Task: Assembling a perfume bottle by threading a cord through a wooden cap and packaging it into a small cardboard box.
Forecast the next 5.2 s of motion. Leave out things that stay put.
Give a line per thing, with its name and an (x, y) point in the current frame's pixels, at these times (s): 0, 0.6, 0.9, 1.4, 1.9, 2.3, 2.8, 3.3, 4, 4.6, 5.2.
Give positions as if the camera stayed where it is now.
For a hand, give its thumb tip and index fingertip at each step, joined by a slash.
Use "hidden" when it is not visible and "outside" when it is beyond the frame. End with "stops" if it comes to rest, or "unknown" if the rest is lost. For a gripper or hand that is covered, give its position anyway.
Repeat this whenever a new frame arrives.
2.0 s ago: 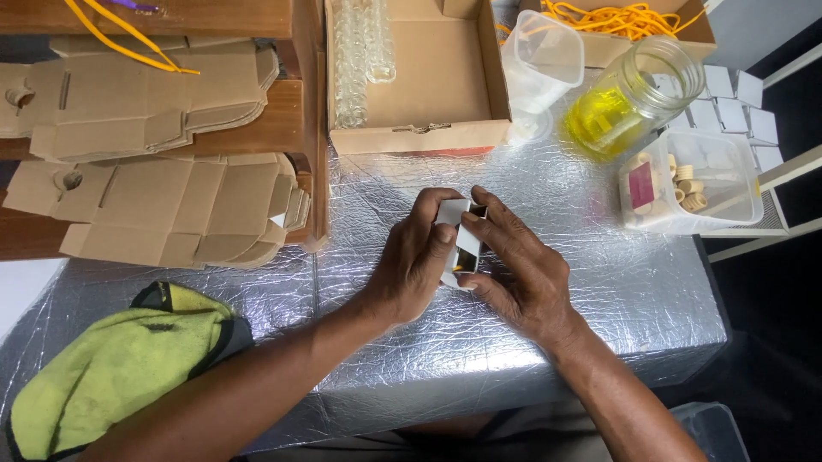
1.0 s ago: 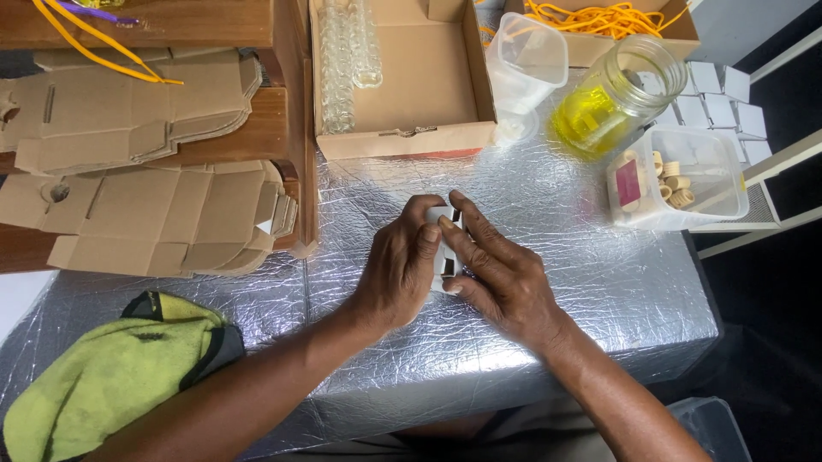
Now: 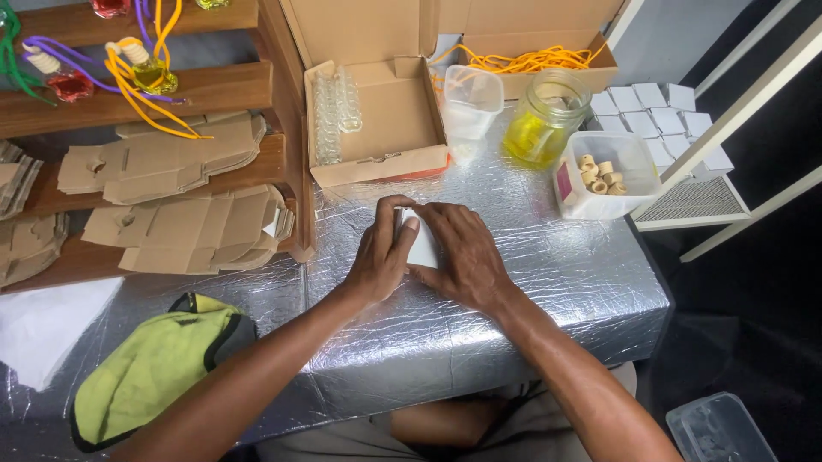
small white cardboard box: (419, 239) (422, 231) (422, 234) (426, 234) (422, 234) (434, 224) (634, 217) (694, 206) (641, 192) hidden hidden
left hand: (412, 221)/(414, 208) (403, 201)/(419, 224) (403, 204)/(420, 225) (414, 203)/(424, 214) (400, 206)/(412, 215) (416, 203)/(420, 199) (637, 251)/(604, 191) (695, 283)/(707, 269) (694, 288)/(696, 278) (660, 270)/(667, 273) (491, 200)/(480, 232)
right hand: (403, 268)/(415, 209) (407, 263)/(430, 195) (404, 270)/(426, 198) (405, 268)/(427, 186) (409, 274)/(424, 196) (435, 229)/(436, 184) (665, 220)/(669, 193) (706, 208)/(712, 209) (651, 200)/(658, 218) (771, 203)/(754, 213) (350, 230)/(294, 200)

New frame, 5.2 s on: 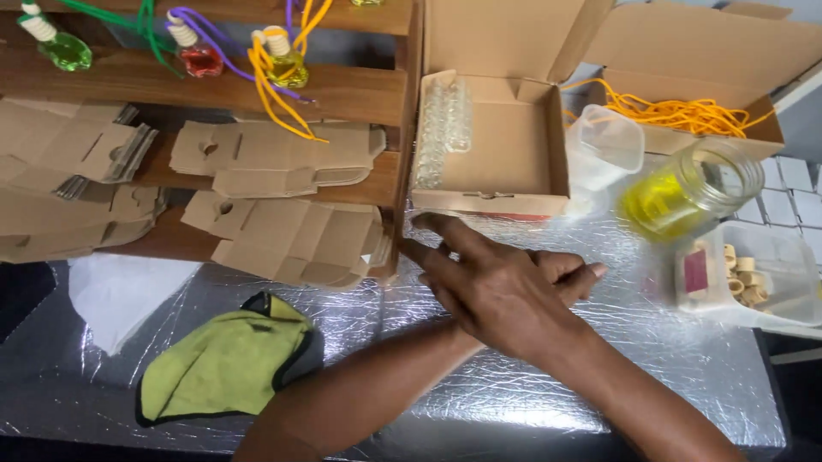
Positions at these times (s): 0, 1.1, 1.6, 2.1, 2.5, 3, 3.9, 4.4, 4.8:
green cloth with black trim: (229, 362) (229, 362) (229, 362) (229, 362) (238, 357) (466, 305) (509, 252) (512, 259) (510, 261)
small clear glass bottle: (459, 141) (459, 141) (459, 137) (464, 136) (527, 217) (522, 251) (536, 227) (507, 224) (493, 215)
left hand: (601, 272)/(575, 300) (527, 222)/(551, 216) (522, 207)/(540, 218) (532, 238)/(580, 221) (280, 385)/(229, 340) (491, 311)/(470, 294) (509, 237)/(506, 222) (507, 239)/(503, 224) (496, 219)/(490, 207)
right hand: (445, 280)/(396, 238) (568, 120)/(530, 80) (465, 135)/(462, 127) (466, 131)/(477, 125) (538, 218)/(539, 201) (532, 261)/(525, 237) (549, 235)/(556, 202) (554, 211)/(545, 200) (532, 228)/(542, 221)

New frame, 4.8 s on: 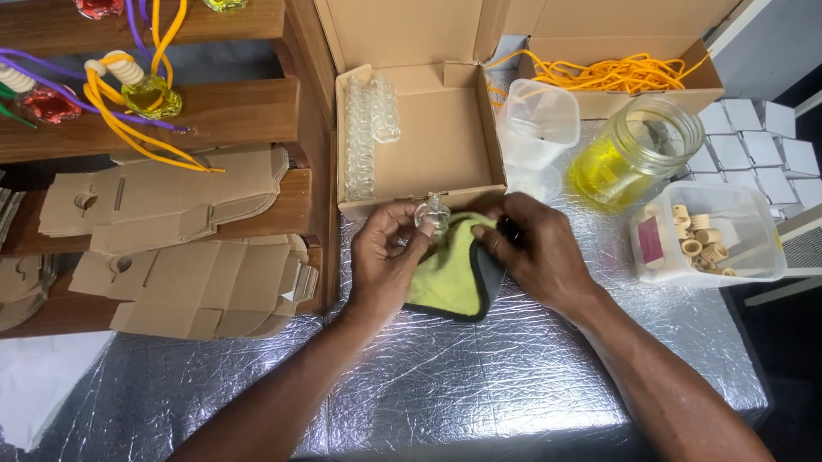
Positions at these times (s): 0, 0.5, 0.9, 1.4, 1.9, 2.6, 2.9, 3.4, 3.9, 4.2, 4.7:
green cloth with black trim: (453, 267) (460, 288) (458, 271) (458, 276) (459, 284) (458, 290) (458, 286) (451, 288) (452, 295) (449, 298) (467, 272)
small clear glass bottle: (432, 218) (448, 255) (436, 237) (446, 238) (446, 238) (447, 242) (449, 240) (443, 230) stops
left hand: (431, 225)/(423, 213) (454, 271)/(458, 258) (432, 244)/(433, 229) (436, 238)/(447, 227) (429, 239)/(446, 221) (434, 242)/(450, 231) (437, 242)/(451, 231) (432, 237)/(450, 223) (438, 242)/(458, 225) (433, 240)/(458, 226) (410, 239)/(436, 237)
right hand: (467, 228)/(479, 218) (455, 256)/(449, 224) (450, 272)/(471, 191) (443, 254)/(450, 205) (454, 242)/(461, 190) (449, 264)/(476, 220) (460, 236)/(468, 210) (455, 251)/(462, 244) (454, 256)/(457, 250) (445, 258)/(445, 258) (492, 217)/(497, 212)

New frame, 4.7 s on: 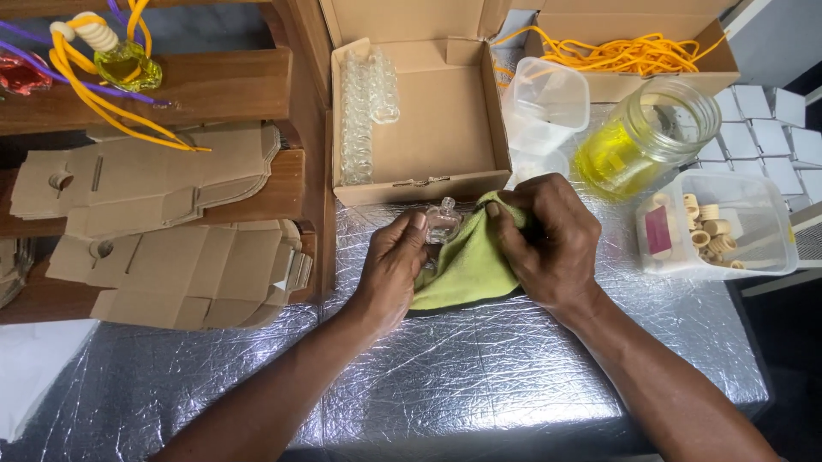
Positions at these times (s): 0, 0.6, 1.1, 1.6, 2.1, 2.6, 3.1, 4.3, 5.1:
green cloth with black trim: (470, 263) (454, 279) (473, 259) (454, 291) (456, 285) (450, 293) (451, 292) (447, 298) (446, 303)
left hand: (410, 227)/(437, 224) (436, 231)/(452, 217) (433, 229)/(454, 211) (418, 219)/(434, 209) (448, 236)/(458, 205) (441, 232)/(456, 214) (435, 230)/(454, 214) (435, 228)/(449, 219) (439, 228)/(460, 230)
right hand: (498, 204)/(503, 200) (455, 239)/(455, 239) (506, 204)/(508, 199) (450, 250)/(447, 244) (458, 231)/(459, 219) (464, 237)/(457, 232) (472, 232)/(470, 231) (459, 240)/(458, 231) (451, 243)/(451, 232)

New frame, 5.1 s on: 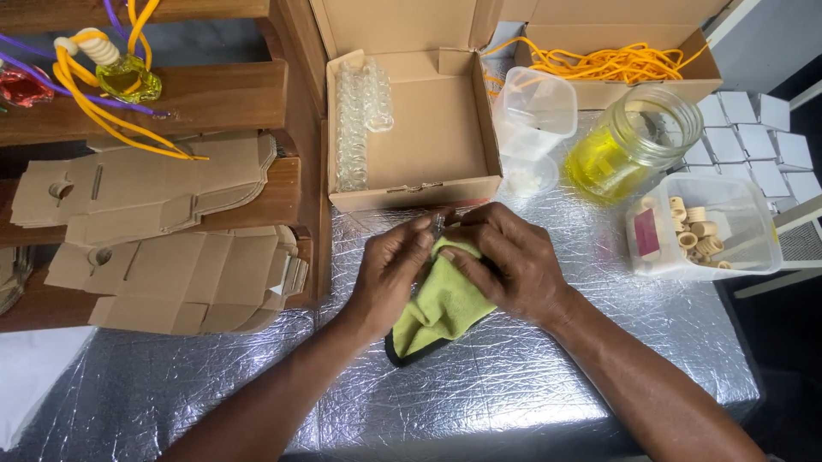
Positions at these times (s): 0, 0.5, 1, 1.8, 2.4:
green cloth with black trim: (439, 305) (449, 323) (446, 322) (448, 290) (444, 309)
left hand: (432, 232)/(452, 235) (437, 236)/(467, 220) (426, 225)/(454, 215) (431, 230)/(449, 229) (440, 245)/(435, 237)
right hand: (443, 247)/(444, 236) (454, 247)/(448, 244) (452, 242)/(452, 242) (482, 215)/(483, 206) (454, 245)/(445, 216)

